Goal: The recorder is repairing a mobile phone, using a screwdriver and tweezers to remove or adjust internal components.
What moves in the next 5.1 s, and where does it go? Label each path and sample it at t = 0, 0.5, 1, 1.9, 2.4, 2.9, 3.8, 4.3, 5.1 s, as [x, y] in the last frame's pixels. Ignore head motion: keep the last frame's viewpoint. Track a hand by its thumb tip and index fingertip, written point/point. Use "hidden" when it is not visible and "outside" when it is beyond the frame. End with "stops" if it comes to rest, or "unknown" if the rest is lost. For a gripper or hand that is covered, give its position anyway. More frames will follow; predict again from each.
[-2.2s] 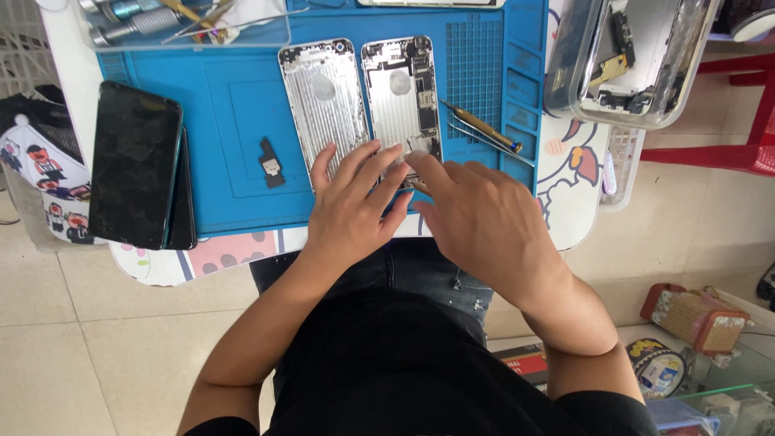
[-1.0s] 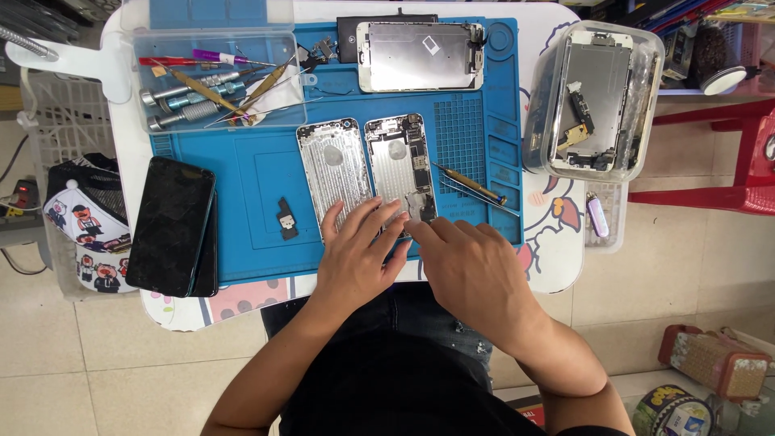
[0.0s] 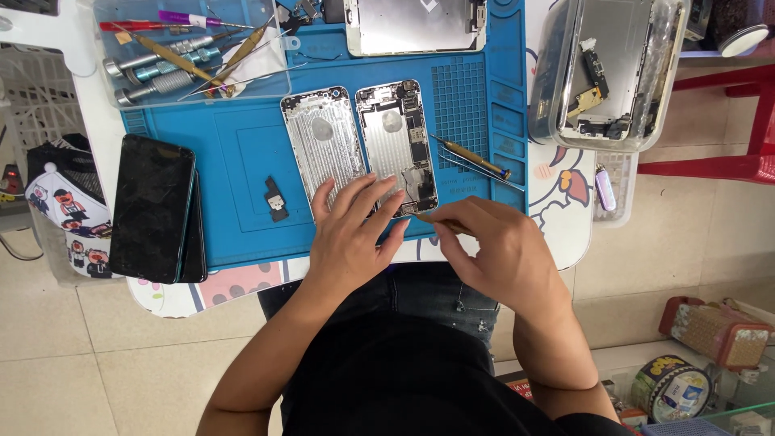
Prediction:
gold precision screwdriver: [446, 223] [463, 213] [457, 208] [457, 209] [455, 212] [454, 211] [455, 215] [437, 221] [415, 215]
left hand: [405, 225]/[400, 197] [405, 224]/[401, 203] [408, 226]/[402, 214] [411, 228]/[400, 214] stops
right hand: [438, 227]/[433, 217] [453, 210]/[454, 199] [450, 200]/[447, 200] [445, 204]/[448, 203] [445, 207]/[447, 205] [444, 208]/[446, 205] [440, 210]/[448, 208] [418, 224]/[426, 217] [428, 215]/[406, 199]

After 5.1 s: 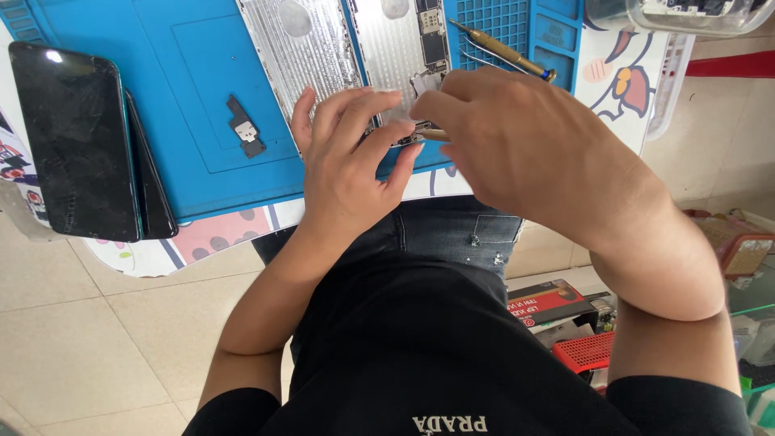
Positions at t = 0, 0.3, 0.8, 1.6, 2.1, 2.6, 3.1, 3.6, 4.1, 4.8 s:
gold precision screwdriver: [438, 136] [439, 135] [442, 134] [496, 111] [484, 114] [484, 114] [484, 115] [491, 110] stops
left hand: [416, 148]/[405, 135] [416, 148]/[405, 135] [416, 150]/[404, 135] [417, 145]/[401, 144] [412, 147]/[398, 146] [409, 137]/[401, 137] [407, 134]/[397, 133] [416, 141]/[407, 132] stops
right hand: [456, 135]/[425, 112] [436, 148]/[438, 131] [433, 143]/[455, 132] [475, 108]/[486, 106] [468, 108]/[477, 106] [466, 110]/[473, 104] [468, 111]/[475, 105] [482, 101]/[490, 96] stops

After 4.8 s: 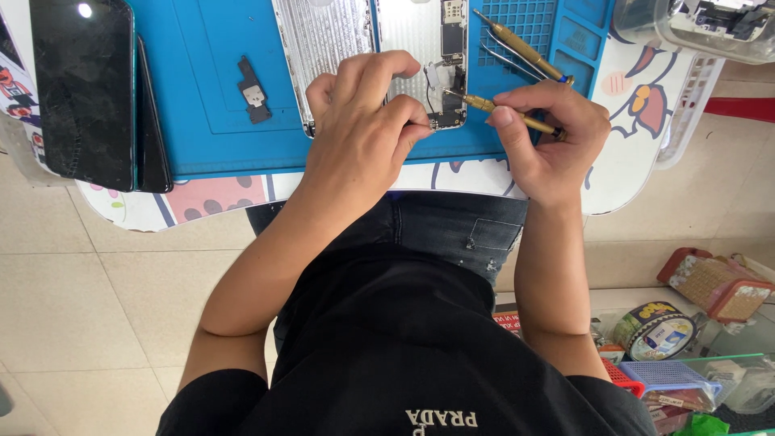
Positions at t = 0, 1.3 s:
left hand: [432, 134]/[416, 131] [260, 27]/[248, 34]

